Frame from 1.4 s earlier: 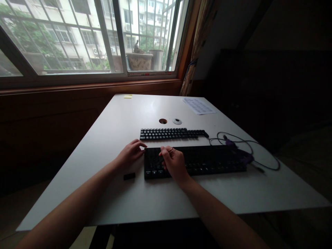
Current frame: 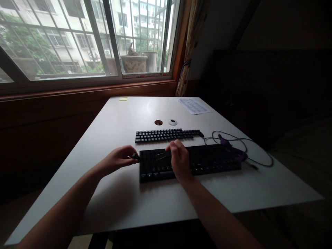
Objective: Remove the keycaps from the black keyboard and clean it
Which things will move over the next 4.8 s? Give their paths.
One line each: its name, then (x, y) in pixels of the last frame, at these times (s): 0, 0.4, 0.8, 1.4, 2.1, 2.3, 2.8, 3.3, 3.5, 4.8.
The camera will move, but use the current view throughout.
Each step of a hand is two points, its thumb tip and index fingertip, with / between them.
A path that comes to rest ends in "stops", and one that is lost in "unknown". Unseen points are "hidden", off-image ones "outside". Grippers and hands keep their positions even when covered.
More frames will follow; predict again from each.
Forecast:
wire keycap puller: (164, 155) (161, 157) (162, 161) (165, 168) hidden hidden hidden (145, 151) (145, 151) (144, 154)
wide black keycap: (136, 157) (139, 155) (146, 157) (145, 156) (145, 148) (142, 148) (140, 148) (139, 143) (139, 144) (138, 149)
left hand: (138, 161)/(138, 157) (141, 160)/(140, 154) (143, 161)/(142, 155) (143, 158)/(141, 155) (134, 146)/(134, 143) (128, 144)/(129, 142) (132, 148)/(134, 147) (132, 149)/(135, 146) (132, 149)/(134, 147) (136, 149)/(136, 150)
right hand: (173, 143)/(168, 152) (157, 155)/(154, 156) (150, 162)/(148, 156) (154, 160)/(150, 159) (148, 149)/(148, 147) (144, 148)/(145, 147) (143, 148)/(143, 145) (145, 147)/(140, 143) (145, 147)/(140, 142) (144, 151)/(138, 148)

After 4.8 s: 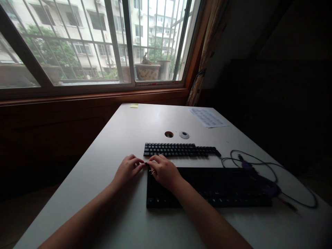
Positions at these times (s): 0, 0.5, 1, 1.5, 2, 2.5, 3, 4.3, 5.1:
wire keycap puller: (153, 172) (151, 172) (150, 170) (150, 171) (149, 170) (149, 170) (150, 170) (160, 185) (153, 193)
left hand: (144, 164)/(144, 164) (144, 162)/(144, 161) (140, 162)/(142, 159) (141, 165)/(144, 161) (141, 164)/(144, 161) (141, 164)/(144, 161) (140, 164)/(143, 160) (151, 183)/(150, 184) (150, 180)/(149, 183)
right hand: (153, 168)/(147, 164) (149, 168)/(146, 164) (148, 168)/(147, 163) (148, 169)/(146, 161) (148, 169)/(146, 160) (148, 169)/(146, 160) (149, 168)/(145, 158) (149, 185)/(159, 190) (143, 202)/(161, 199)

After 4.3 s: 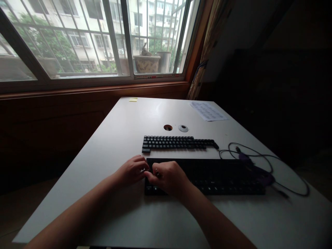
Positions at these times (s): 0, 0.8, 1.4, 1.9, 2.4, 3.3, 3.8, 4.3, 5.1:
wire keycap puller: (157, 174) (150, 181) (164, 165) (165, 164) (163, 161) (174, 157) hidden hidden hidden
small black keycap: hidden hidden hidden (158, 174) (151, 168) (148, 161) (149, 163) (157, 153) (154, 151)
left hand: (149, 172)/(148, 173) (148, 170)/(147, 172) (147, 171)/(149, 172) (152, 178)/(155, 170) (151, 172)/(152, 167) (149, 166)/(147, 161) (149, 168)/(147, 163) (146, 158)/(145, 158) (146, 164)/(147, 164)
right hand: (147, 173)/(157, 178) (140, 189)/(158, 186) (154, 161)/(161, 175) (161, 152)/(160, 166) (167, 147)/(160, 161) (166, 154)/(166, 163) (152, 167)/(150, 161) (158, 155)/(158, 153) (156, 153)/(156, 151)

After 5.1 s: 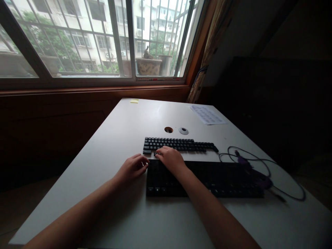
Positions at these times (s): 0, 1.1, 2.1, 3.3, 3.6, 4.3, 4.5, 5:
left hand: (147, 166)/(148, 165) (146, 166)/(149, 164) (141, 160)/(143, 153) stops
right hand: (157, 155)/(157, 153) (157, 155)/(153, 152) (157, 155)/(153, 152) (156, 156)/(153, 153) (156, 156)/(153, 153) (156, 156)/(153, 153) (156, 156)/(153, 153) (163, 148)/(159, 146)

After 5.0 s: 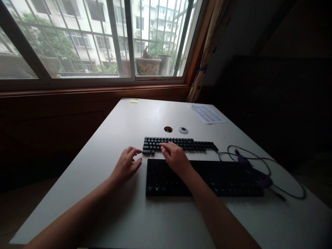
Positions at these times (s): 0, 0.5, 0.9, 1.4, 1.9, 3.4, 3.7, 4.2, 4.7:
wire keycap puller: hidden (170, 161) (164, 174) (173, 169) (170, 169) (173, 168) (166, 166) (165, 165) (169, 171)
small black keycap: hidden hidden hidden hidden hidden (163, 173) (156, 171) (151, 167) (149, 164)
left hand: (141, 159)/(144, 155) (147, 169)/(150, 170) (148, 170)/(151, 172) (148, 171)/(151, 172) (147, 171)/(151, 172) (152, 174)/(154, 172) (153, 174)/(154, 168) (149, 166)/(150, 162) (149, 165)/(148, 161)
right hand: (163, 148)/(158, 145) (164, 159)/(167, 170) (157, 176)/(165, 181) (161, 173)/(170, 178) (161, 163)/(168, 172) (168, 159)/(169, 168) (164, 160)/(162, 166) (164, 157)/(161, 164) (182, 163)/(179, 167)

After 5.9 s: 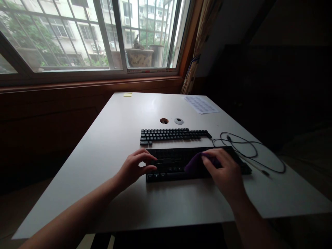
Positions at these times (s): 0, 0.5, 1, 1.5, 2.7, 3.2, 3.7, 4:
purple cleaning cloth: (200, 163) (167, 162) (171, 159) (174, 159) (179, 157) (170, 159) (180, 157) (181, 157)
left hand: (156, 168)/(156, 161) (155, 168)/(152, 162) (155, 169)/(154, 163) (155, 167)/(157, 161) (156, 171)/(153, 167) (155, 169)/(154, 164) (157, 170)/(157, 166) (157, 171)/(158, 167)
right hand: (205, 157)/(204, 155) (167, 160)/(167, 159) (160, 164)/(155, 160) (163, 161)/(161, 159) (162, 169)/(157, 164) (166, 167)/(161, 162) (163, 170)/(157, 164) (164, 171)/(158, 168)

